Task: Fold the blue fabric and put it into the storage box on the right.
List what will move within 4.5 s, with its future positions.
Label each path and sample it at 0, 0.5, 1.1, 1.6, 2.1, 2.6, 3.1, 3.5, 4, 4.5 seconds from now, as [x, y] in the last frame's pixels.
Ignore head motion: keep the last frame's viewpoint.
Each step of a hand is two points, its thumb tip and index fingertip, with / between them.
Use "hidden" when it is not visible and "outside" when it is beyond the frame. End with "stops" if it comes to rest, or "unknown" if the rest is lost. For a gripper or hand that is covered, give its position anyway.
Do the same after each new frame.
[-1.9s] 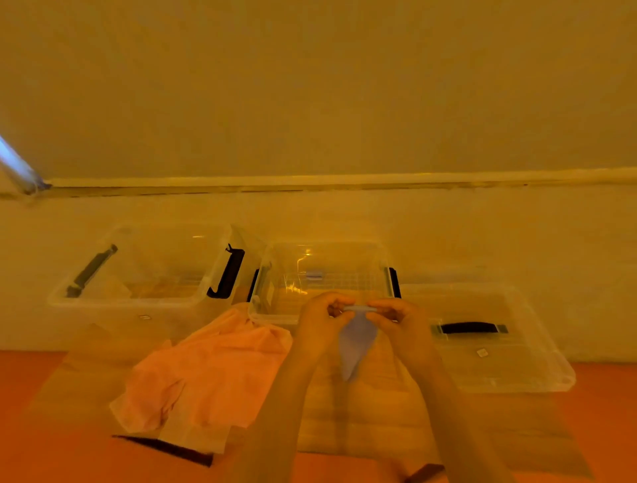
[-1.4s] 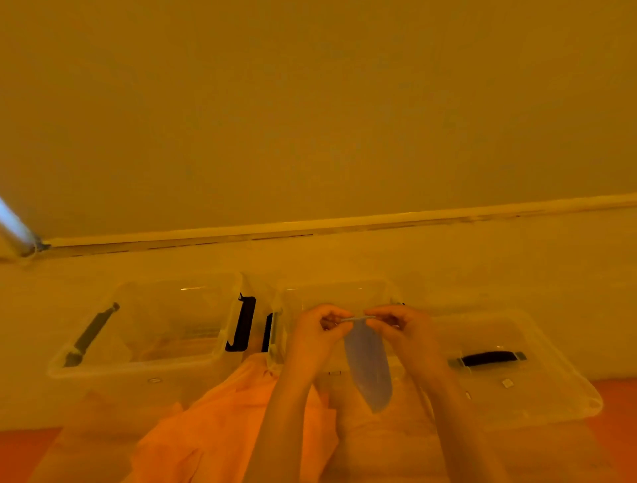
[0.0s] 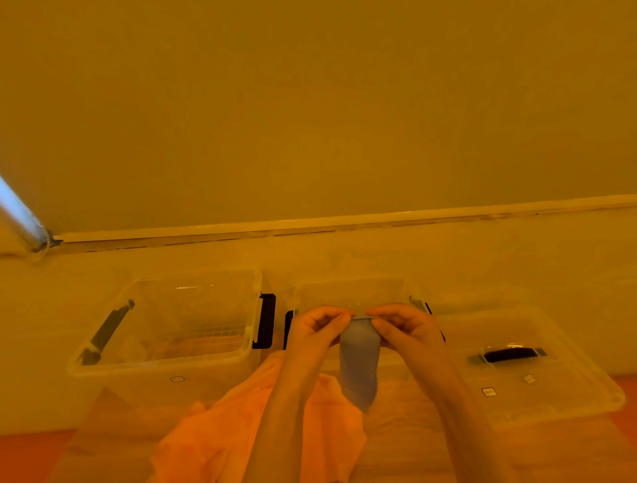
blue fabric band: [359, 359] [368, 380] [360, 375] [364, 372] [365, 376] [362, 374] [367, 367] [366, 367] [367, 363] [364, 358]
left hand: [347, 316]/[353, 314] [349, 324]/[352, 321] [352, 322]/[357, 322] [351, 328]/[356, 322] [353, 328]/[357, 316] [355, 328]/[360, 321] [349, 319]/[359, 316] [343, 317]/[361, 319] [349, 322]/[354, 314] [353, 323]/[357, 315]

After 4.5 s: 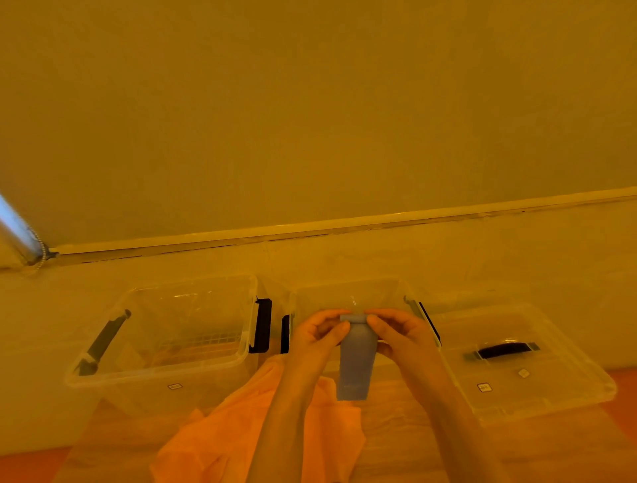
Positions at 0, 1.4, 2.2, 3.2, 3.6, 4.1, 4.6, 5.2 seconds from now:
right hand: [369, 318]/[366, 313] [366, 320]/[364, 313] [371, 318]/[363, 315] [372, 323]/[367, 313] [374, 327]/[371, 315] [373, 329]/[371, 315] [372, 328]/[370, 312] [368, 334]/[373, 316]

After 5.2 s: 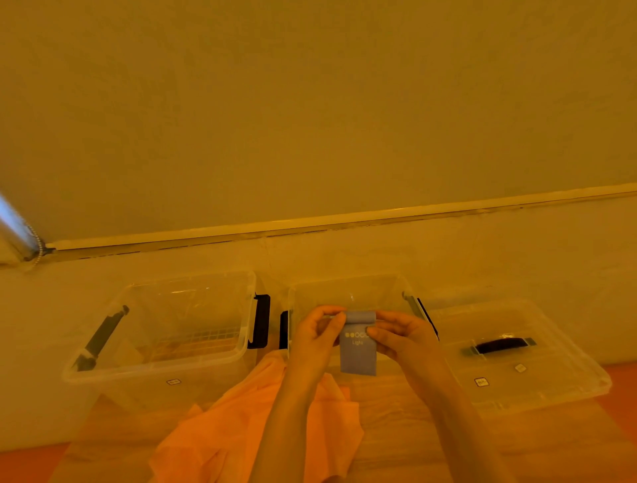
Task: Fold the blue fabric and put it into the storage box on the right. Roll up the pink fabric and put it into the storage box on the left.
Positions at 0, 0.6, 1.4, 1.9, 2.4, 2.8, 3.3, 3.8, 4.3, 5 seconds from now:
blue fabric band: [358, 340] [364, 337] [360, 331] [357, 325] [359, 325] [362, 310] stops
left hand: [342, 313]/[346, 309] [346, 316]/[346, 310] [346, 325]/[347, 315] [346, 323]/[347, 310] [348, 324]/[348, 313] [353, 308]/[353, 303] [359, 304]/[358, 302] [361, 312]/[355, 307] [360, 310]/[355, 305] [329, 309]/[324, 302]
right hand: [366, 329]/[371, 311] [372, 322]/[372, 308] [374, 318]/[372, 312] [371, 323]/[369, 313] [371, 325]/[377, 314] [371, 309]/[373, 303] [374, 303]/[375, 299] [369, 308]/[371, 306] [369, 306]/[372, 305] [340, 311]/[339, 309]

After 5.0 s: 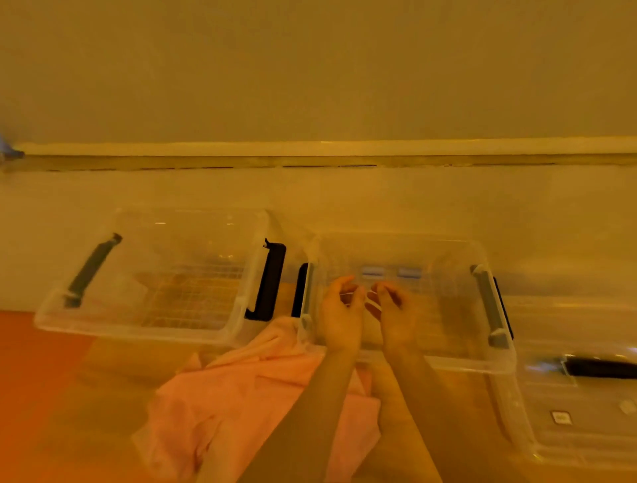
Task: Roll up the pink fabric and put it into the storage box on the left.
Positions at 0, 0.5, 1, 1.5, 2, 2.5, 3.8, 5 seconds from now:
pink fabric: [264, 393] [264, 393] [264, 393] [292, 409] [290, 410] [295, 405] [301, 401] [248, 364]
left hand: [362, 288]/[356, 275] [249, 359]/[238, 345] [212, 456]/[203, 446] [258, 479]/[236, 466] [260, 481]/[236, 476] [261, 482]/[237, 468] [256, 450]/[251, 447] [45, 386]/outside
right hand: [378, 289]/[376, 286] [313, 355]/[308, 352] [297, 392]/[291, 378] [289, 401]/[281, 386] [283, 401]/[276, 378] [285, 402]/[271, 394] [264, 392]/[254, 380] [187, 275]/[159, 238]

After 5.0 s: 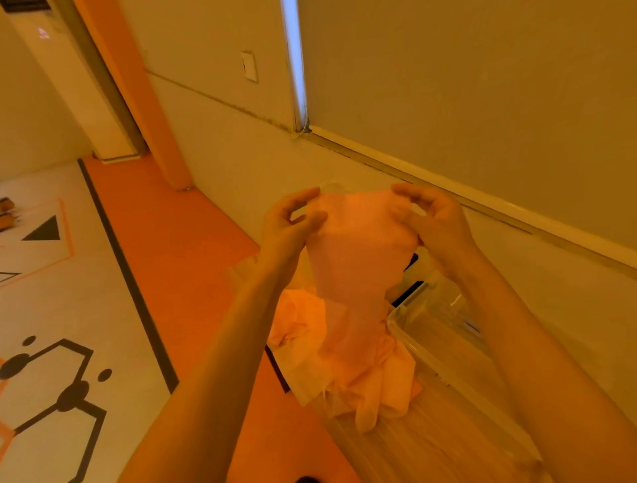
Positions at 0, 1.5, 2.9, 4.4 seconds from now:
pink fabric: [358, 294] [336, 292] [320, 280] [317, 281]
left hand: [323, 211]/[317, 189] [356, 225]/[363, 209] [349, 222]/[353, 215] [344, 230]/[349, 225]
right hand: [391, 202]/[392, 182] [389, 262]/[395, 251] [364, 236]/[368, 232] [365, 242]/[365, 234]

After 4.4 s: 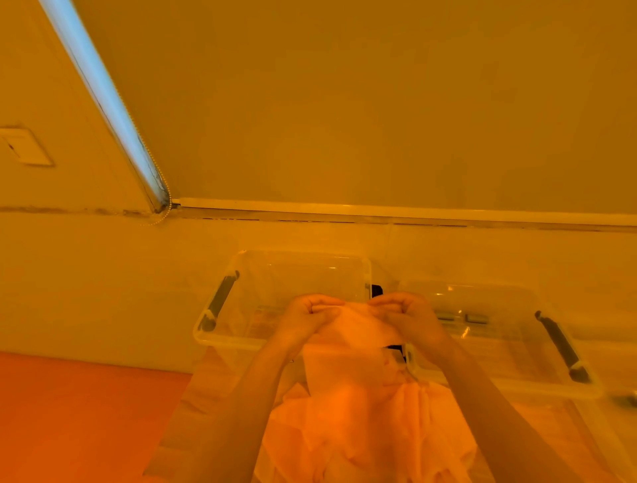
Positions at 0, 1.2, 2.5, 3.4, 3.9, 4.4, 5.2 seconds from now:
pink fabric: [353, 393] [360, 418] [364, 387] stops
left hand: [339, 310]/[343, 302] [332, 331]/[334, 323] [319, 303]/[326, 299] [321, 319]/[324, 299] [315, 303]/[323, 302] [312, 300]/[318, 300] [308, 308]/[319, 306]
right hand: [372, 311]/[369, 302] [396, 336]/[391, 327] [399, 308]/[396, 292] [390, 306]/[387, 299] [390, 307]/[386, 309] [394, 308]/[389, 305] [404, 305]/[396, 303]

